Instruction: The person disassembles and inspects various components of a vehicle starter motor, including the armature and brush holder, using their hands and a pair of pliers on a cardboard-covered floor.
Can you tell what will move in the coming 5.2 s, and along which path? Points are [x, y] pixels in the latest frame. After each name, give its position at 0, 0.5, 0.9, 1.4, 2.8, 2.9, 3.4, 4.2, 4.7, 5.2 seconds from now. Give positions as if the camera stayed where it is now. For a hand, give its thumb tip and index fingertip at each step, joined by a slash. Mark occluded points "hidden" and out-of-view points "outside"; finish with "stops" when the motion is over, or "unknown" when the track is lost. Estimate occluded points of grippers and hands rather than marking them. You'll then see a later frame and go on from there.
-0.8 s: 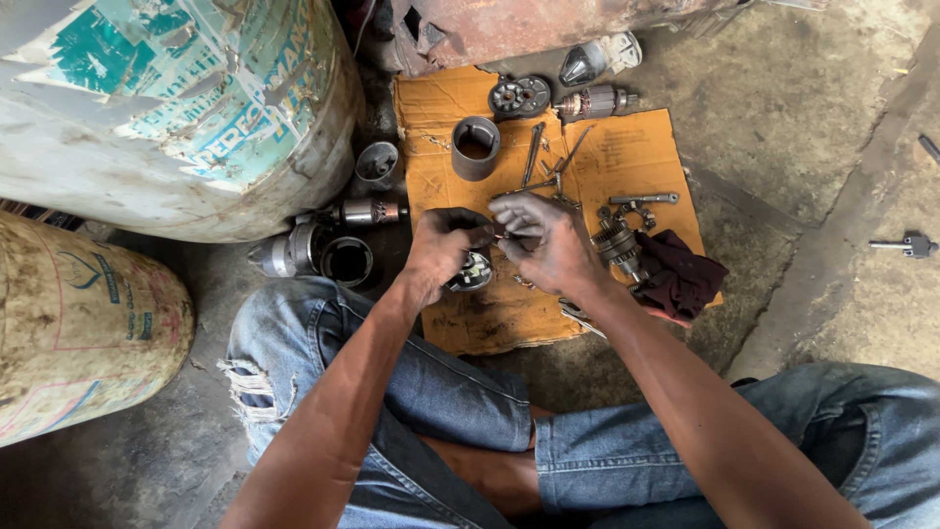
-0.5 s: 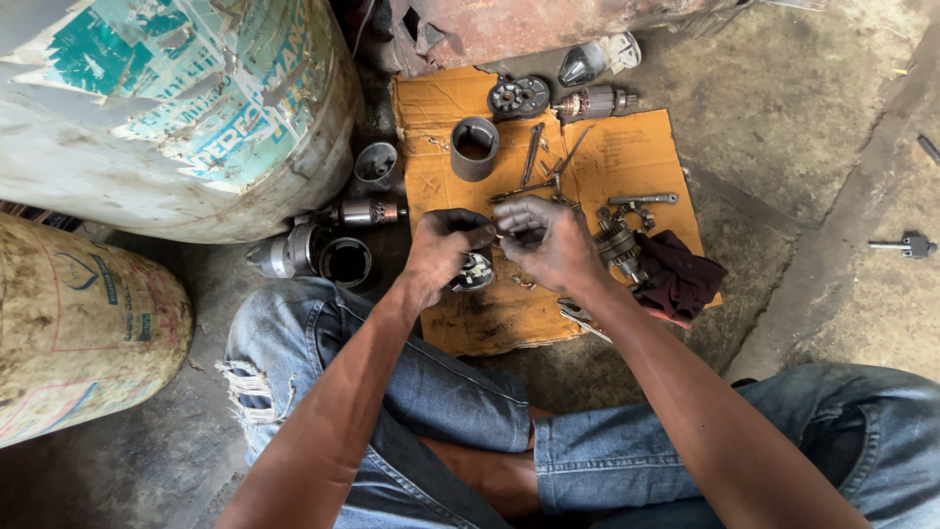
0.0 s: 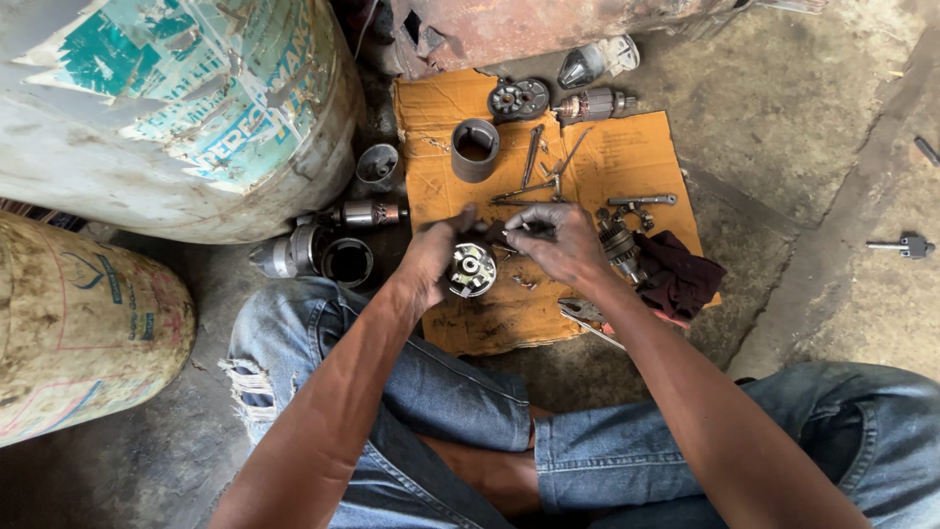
round metal brush holder end cap: [470, 270] [483, 252] [485, 244] [485, 247] [486, 255] stops
small metal brush spring: [505, 231] [517, 240] [516, 249] [518, 244] hidden hidden hidden [520, 238] [509, 248] hidden
left hand: [474, 203]/[485, 218] [487, 256]/[495, 224] [492, 252]/[495, 215] [492, 251]/[498, 219] [490, 266]/[502, 233] [489, 267]/[498, 232] [487, 269]/[495, 231] [498, 251]/[480, 223] [494, 258]/[494, 220] [495, 268]/[498, 230]
right hand: [510, 245]/[511, 232] [523, 251]/[523, 236] [528, 259]/[524, 247] [523, 253]/[522, 240] [510, 274]/[502, 266] [510, 273]/[501, 266] [527, 273]/[509, 265] [529, 245]/[527, 233] [515, 256]/[512, 247] [515, 270]/[508, 260]

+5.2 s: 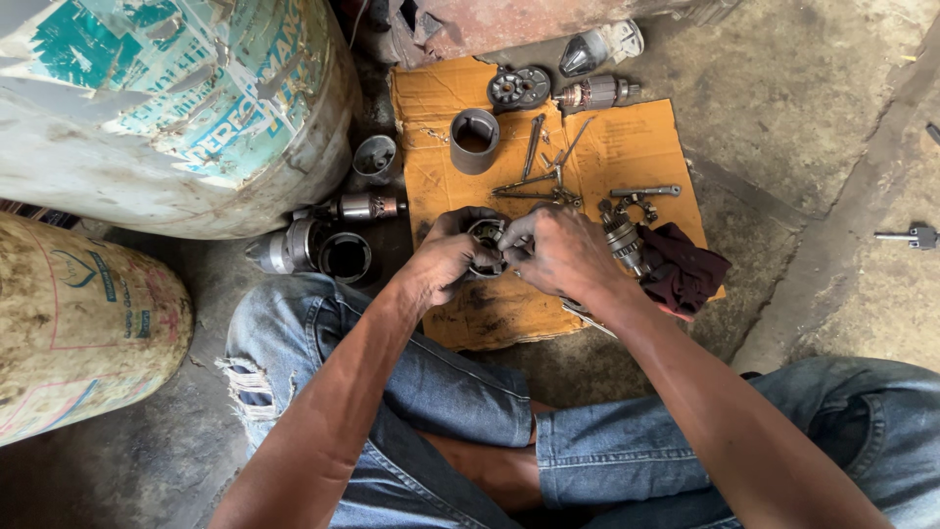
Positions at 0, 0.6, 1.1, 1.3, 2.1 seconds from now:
round metal brush holder end cap: [486, 247] [488, 250] [485, 246] [478, 241] [464, 238]
left hand: [495, 261]/[498, 222] [493, 265]/[493, 221] [493, 261]/[495, 217] [487, 250]/[497, 210] [475, 243]/[481, 208]
right hand: [516, 263]/[509, 252] [526, 268]/[509, 252] [509, 264]/[505, 212] [532, 261]/[531, 230] [583, 296]/[576, 299]

